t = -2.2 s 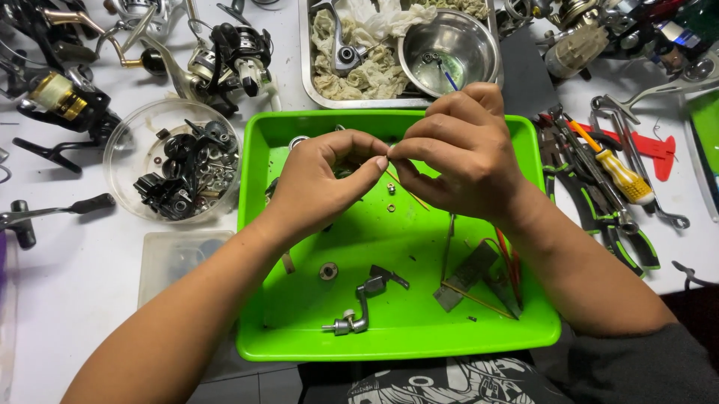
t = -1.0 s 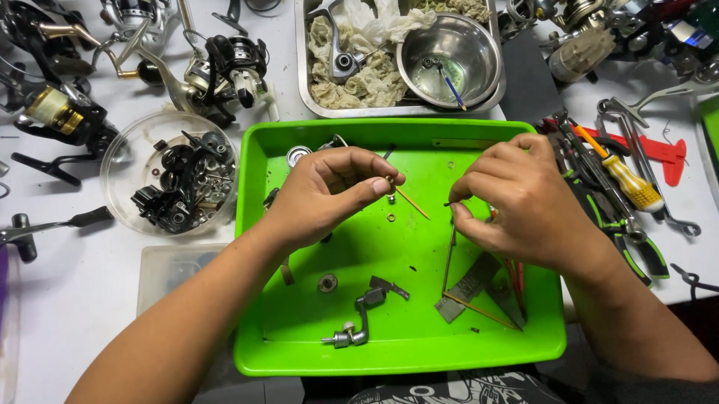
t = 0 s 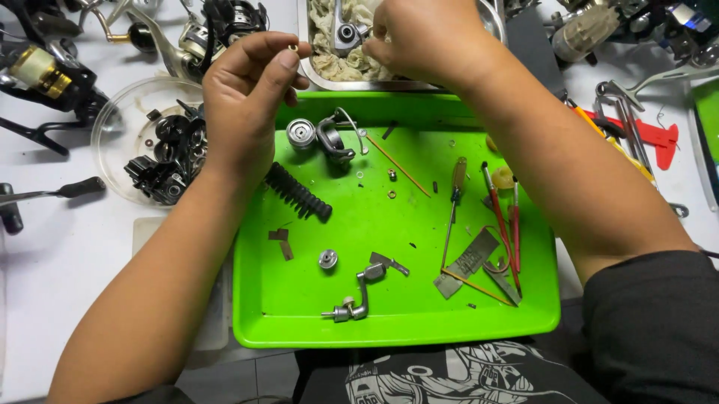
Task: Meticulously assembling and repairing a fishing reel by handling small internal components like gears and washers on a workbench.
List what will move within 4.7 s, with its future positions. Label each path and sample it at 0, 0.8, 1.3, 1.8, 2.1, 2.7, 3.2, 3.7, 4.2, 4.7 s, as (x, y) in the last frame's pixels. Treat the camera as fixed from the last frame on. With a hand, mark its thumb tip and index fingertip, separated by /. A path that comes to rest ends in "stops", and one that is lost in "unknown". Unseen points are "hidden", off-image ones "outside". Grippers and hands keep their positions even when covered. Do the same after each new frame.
tiny brass bushing: (293, 48) (338, 79) hidden hidden hidden hidden hidden hidden hidden (337, 77)
small scrap of tissue: hidden (335, 79) (355, 82) (357, 92) (355, 87) (355, 81) (353, 83) (352, 81) (355, 90) (393, 74)
left hand: (292, 56)/(293, 45) (338, 85)/(345, 73) (355, 90)/(363, 74) (351, 89)/(361, 85) (350, 90)/(352, 81) (350, 87)/(348, 77) (349, 88)/(347, 81) (349, 84)/(349, 80) (345, 81)/(353, 78) (334, 79)/(343, 81)
right hand: (371, 45)/(388, 47) (337, 89)/(343, 76) (365, 71)/(355, 78) (360, 91)/(360, 87) (366, 92)/(358, 80) (363, 82)/(361, 71) (355, 90)/(352, 81) (354, 82)/(352, 77) (362, 84)/(359, 75) (386, 65)/(398, 56)

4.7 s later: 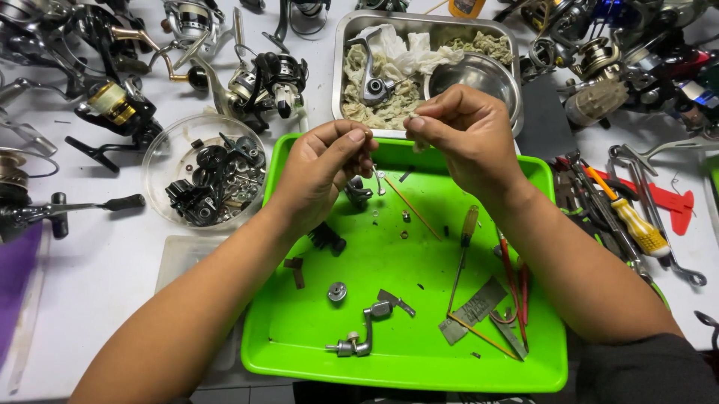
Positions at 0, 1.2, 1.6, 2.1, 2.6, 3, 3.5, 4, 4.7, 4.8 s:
tiny brass bushing: (365, 131) (371, 135) (374, 135) (374, 133) (352, 116) (337, 109) (346, 108) (339, 107) (344, 112) (343, 113)
small scrap of tissue: (416, 132) (376, 122) (375, 130) (376, 131) (409, 74) hidden hidden hidden hidden hidden
crumpled white tissue: (430, 57) (430, 57) (430, 57) (430, 57) (430, 57) (430, 57) (433, 52) outside (425, 132) (425, 128)
left hand: (362, 133)/(370, 135) (369, 140)/(365, 108) (371, 138)/(366, 108) (370, 137)/(366, 109) (348, 124)/(347, 96) (329, 111)/(340, 102) (340, 118)/(343, 108) (335, 115)/(333, 107) (342, 125)/(340, 118) (343, 120)/(336, 111)
right hand: (410, 125)/(421, 118) (389, 139)/(383, 125) (379, 139)/(375, 134) (374, 136)/(374, 136) (418, 81)/(422, 74) (427, 24)/(423, 14) (464, 51)/(466, 49) outside (417, 69)/(417, 53) (407, 78)/(411, 54)

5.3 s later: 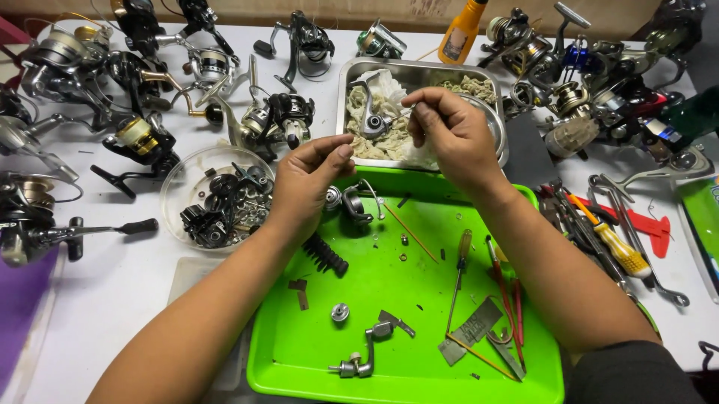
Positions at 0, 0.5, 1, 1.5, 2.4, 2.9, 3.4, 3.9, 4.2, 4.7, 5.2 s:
tiny brass bushing: (352, 144) (355, 147) (355, 148) (359, 150) (364, 155) (368, 160) (368, 160) (370, 160) hidden hidden hidden
crumpled white tissue: (424, 148) (424, 153) (425, 151) (418, 160) (405, 176) (398, 177) (387, 182) (391, 187) (394, 191) (397, 189) (396, 181)
left hand: (349, 149)/(348, 138) (350, 151)/(351, 139) (350, 153)/(351, 141) (355, 157)/(355, 145) (364, 162)/(358, 149) (367, 164)/(354, 130) (368, 163)/(357, 132) (371, 169)/(366, 149) (369, 163)/(371, 156) (365, 164)/(370, 165) (366, 164)/(370, 167)
right hand: (420, 107)/(404, 100) (412, 121)/(408, 113) (423, 119)/(416, 129) (402, 134)/(396, 139) (379, 160)/(373, 153) (377, 161)/(374, 151) (375, 163)/(373, 150) (375, 159)/(369, 161) (377, 161)/(372, 160) (372, 166)/(368, 161) (374, 169)/(370, 165)

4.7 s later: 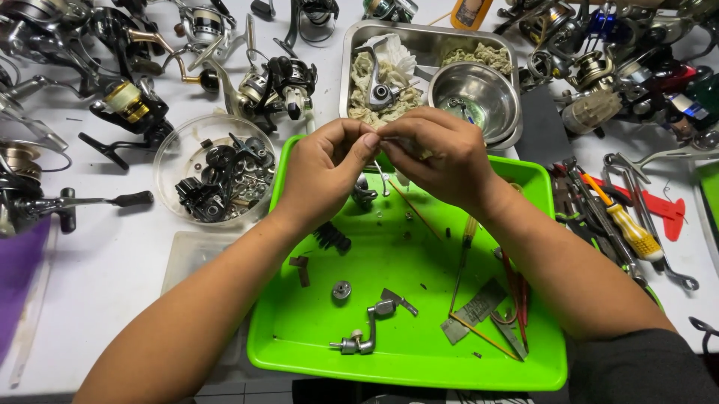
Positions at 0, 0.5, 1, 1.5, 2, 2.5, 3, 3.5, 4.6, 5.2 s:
right hand: (380, 138)/(376, 133) (381, 142)/(378, 137) (384, 143)/(382, 138) (386, 144)/(383, 142) (381, 146)/(374, 129) (382, 145)/(377, 138) (382, 144)/(380, 138) (386, 143)/(378, 136) (386, 147)/(381, 146) (386, 147)/(383, 147)

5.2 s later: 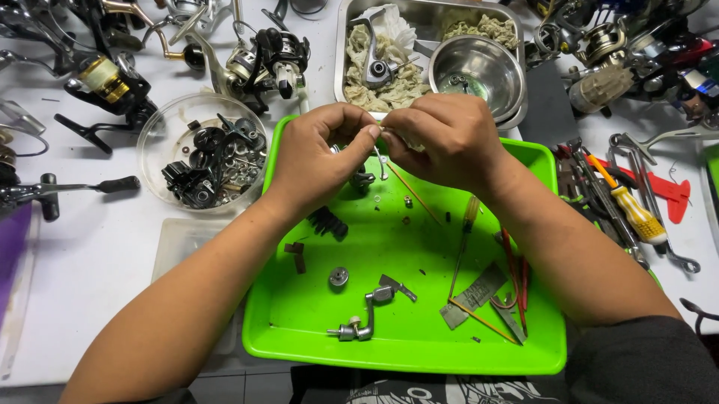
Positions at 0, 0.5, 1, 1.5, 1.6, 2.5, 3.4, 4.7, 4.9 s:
tiny brass bushing: hidden hidden hidden (378, 130) (377, 129) (371, 122) (353, 103) (355, 95) (367, 106)
crumpled white tissue: (412, 144) (411, 142) (413, 144) (412, 142) (412, 143) (413, 134) (441, 106) hidden hidden
left hand: (374, 129)/(377, 126) (373, 130)/(376, 128) (372, 131)/(375, 128) (374, 130)/(377, 126) (376, 130)/(378, 126) (365, 125)/(370, 121) (353, 114)/(360, 102) (350, 106)/(360, 105) (365, 116)/(375, 113)
right hand: (385, 126)/(381, 126) (384, 128)/(380, 125) (390, 127)/(383, 128) (382, 132)/(380, 122) (385, 128)/(381, 126) (389, 127)/(383, 120) (421, 71)/(426, 63) (356, 103)/(352, 94) (367, 118)/(368, 107)

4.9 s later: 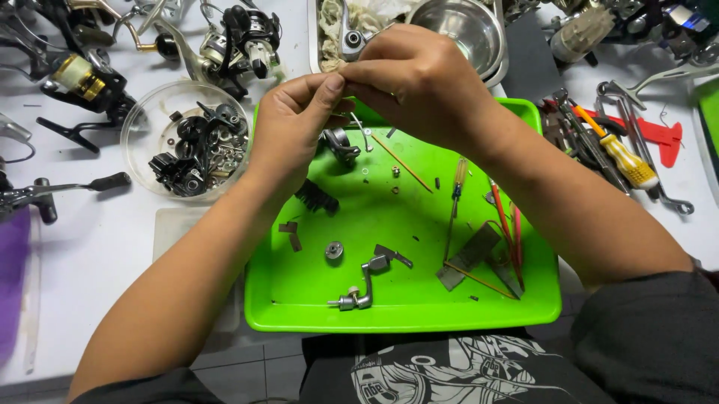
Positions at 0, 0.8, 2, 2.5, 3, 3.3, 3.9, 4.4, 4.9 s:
tiny brass bushing: (340, 73) (435, 140) hidden hidden hidden hidden hidden (372, 74) (371, 99)
reel rotor with bail wire: (343, 144) hidden hidden hidden hidden (360, 151) (364, 130) (367, 130) (369, 143)
left hand: (340, 84)/(352, 81) (393, 142)/(410, 109) (407, 151)/(400, 146) (416, 149)/(403, 145) (351, 142)/(361, 136) (361, 135)/(366, 123) (348, 90)/(355, 96) (347, 90)/(360, 97) (357, 95)/(370, 104)
right hand: (341, 84)/(341, 73) (436, 145)/(432, 141) (511, 155)/(512, 151) (410, 155)/(409, 156) (444, 108)/(444, 108) (446, 114)/(445, 105) (435, 11)/outside (390, 85)/(378, 70) (385, 105)/(374, 93)

